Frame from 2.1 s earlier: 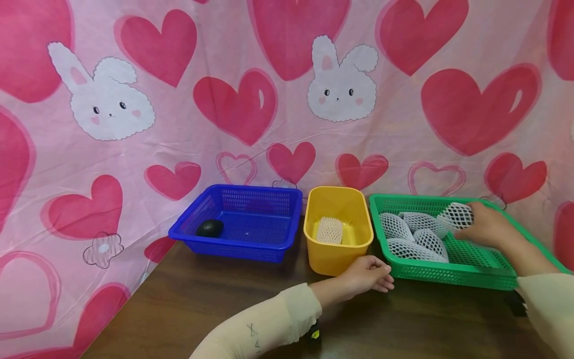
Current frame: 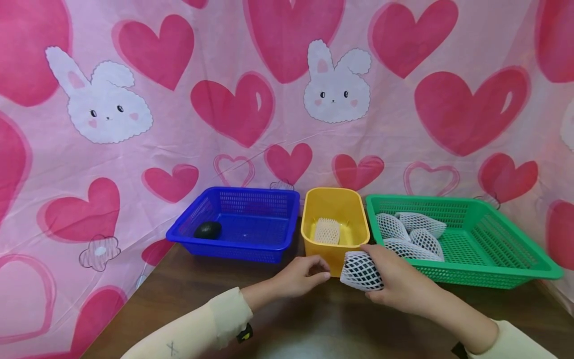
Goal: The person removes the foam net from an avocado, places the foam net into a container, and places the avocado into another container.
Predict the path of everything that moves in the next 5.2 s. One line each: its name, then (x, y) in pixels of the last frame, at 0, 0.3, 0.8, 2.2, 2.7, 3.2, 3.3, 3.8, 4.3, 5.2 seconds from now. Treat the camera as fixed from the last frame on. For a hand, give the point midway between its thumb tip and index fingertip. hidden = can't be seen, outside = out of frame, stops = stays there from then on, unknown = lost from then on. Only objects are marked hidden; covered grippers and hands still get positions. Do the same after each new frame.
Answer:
dark green avocado: (363, 271) (354, 284) (342, 295) (342, 303) (343, 302) (345, 301) (344, 301) (343, 301) (340, 297) (324, 290)
white foam net: (361, 271) (352, 284) (341, 295) (344, 303) (346, 302) (347, 301) (347, 301) (349, 301) (348, 298) (362, 293)
left hand: (331, 278) (323, 281) (320, 293) (324, 300) (328, 300) (336, 298) (337, 299) (338, 299) (335, 297) (322, 292)
right hand: (362, 273) (353, 288) (342, 299) (349, 306) (352, 310) (351, 310) (351, 310) (359, 313) (369, 315) (383, 303)

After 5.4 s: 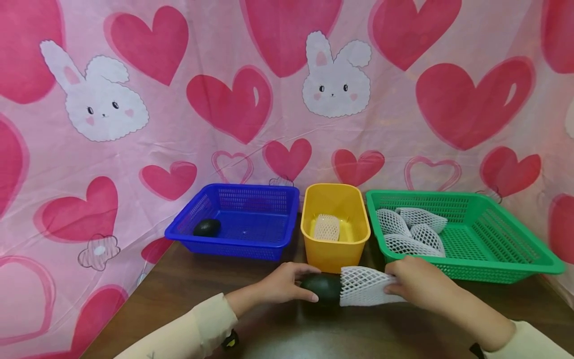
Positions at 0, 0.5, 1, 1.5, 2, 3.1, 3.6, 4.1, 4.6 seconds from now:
dark green avocado: (320, 287) (315, 286) (311, 284) (311, 284) (311, 285) (310, 288) (309, 288) (308, 287) (303, 280)
white foam net: (368, 286) (374, 264) (356, 221) (345, 194) (332, 193) (337, 205) (338, 207) (338, 208) (343, 222)
right hand: (390, 296) (397, 278) (377, 238) (355, 207) (345, 209) (341, 221) (342, 225) (341, 224) (338, 219)

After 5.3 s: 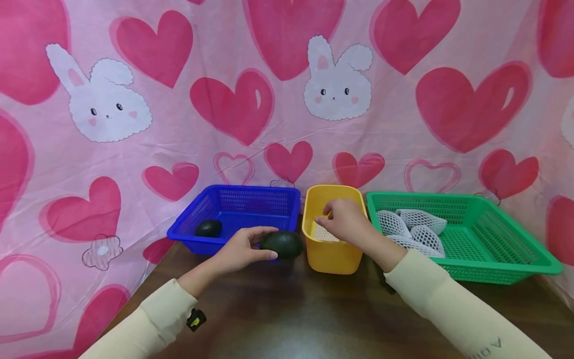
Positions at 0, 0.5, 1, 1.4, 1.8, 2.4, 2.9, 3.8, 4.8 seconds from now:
dark green avocado: (281, 244) (263, 219) (245, 212) (238, 212) (232, 216) (231, 220) (231, 226) (232, 228) (231, 231)
left hand: (278, 244) (257, 220) (240, 211) (233, 211) (227, 214) (228, 218) (228, 228) (227, 233) (224, 234)
right hand: (319, 221) (299, 249) (280, 263) (279, 251) (280, 246) stops

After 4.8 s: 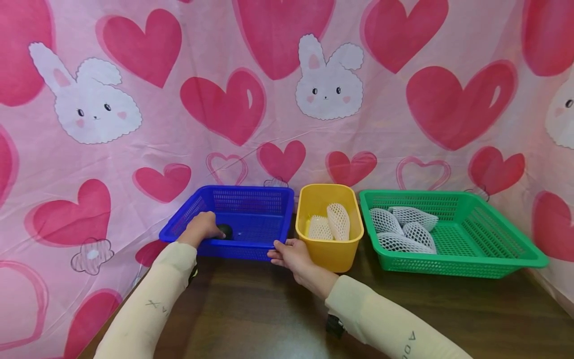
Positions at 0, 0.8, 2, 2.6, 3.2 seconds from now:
left hand: (217, 234) (223, 223) (276, 223) (315, 243) (366, 274)
right hand: (275, 245) (276, 258) (328, 238) (369, 215) (407, 203)

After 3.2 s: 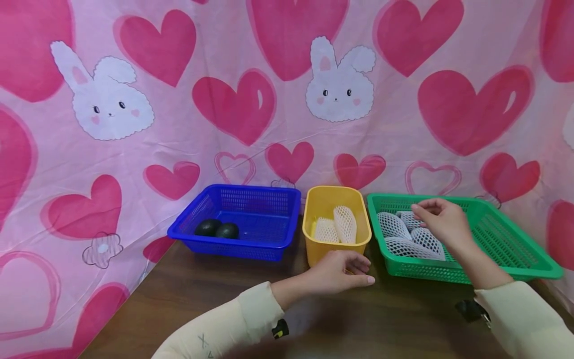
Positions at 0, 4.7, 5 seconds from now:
dark green avocado: (428, 241) (444, 218) (443, 209)
white foam net: (428, 240) (446, 229) (446, 220)
left hand: (374, 277) (393, 264) (392, 265)
right hand: (417, 207) (448, 215) (443, 214)

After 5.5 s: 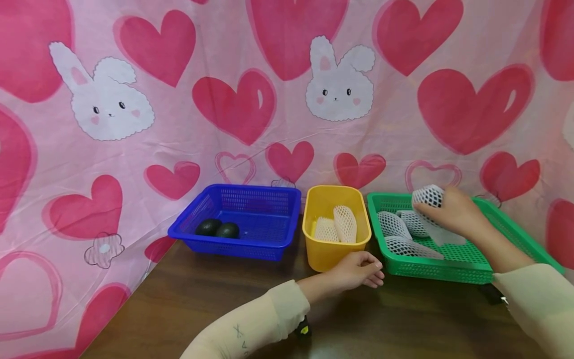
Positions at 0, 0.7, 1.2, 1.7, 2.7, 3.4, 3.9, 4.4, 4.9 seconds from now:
dark green avocado: (430, 200) (407, 209) (382, 238) (358, 270) (329, 299) (331, 299) (334, 299) (339, 301) (339, 301)
white foam net: (432, 209) (407, 214) (382, 241) (357, 271) (328, 299) (329, 299) (332, 299) (339, 301) (339, 301)
left hand: (384, 270) (356, 263) (334, 264) (322, 274) (313, 288) (317, 295) (322, 291) stops
right hand: (428, 205) (405, 214) (375, 241) (350, 274) (325, 304) (325, 301) (330, 301) (346, 305) (346, 308)

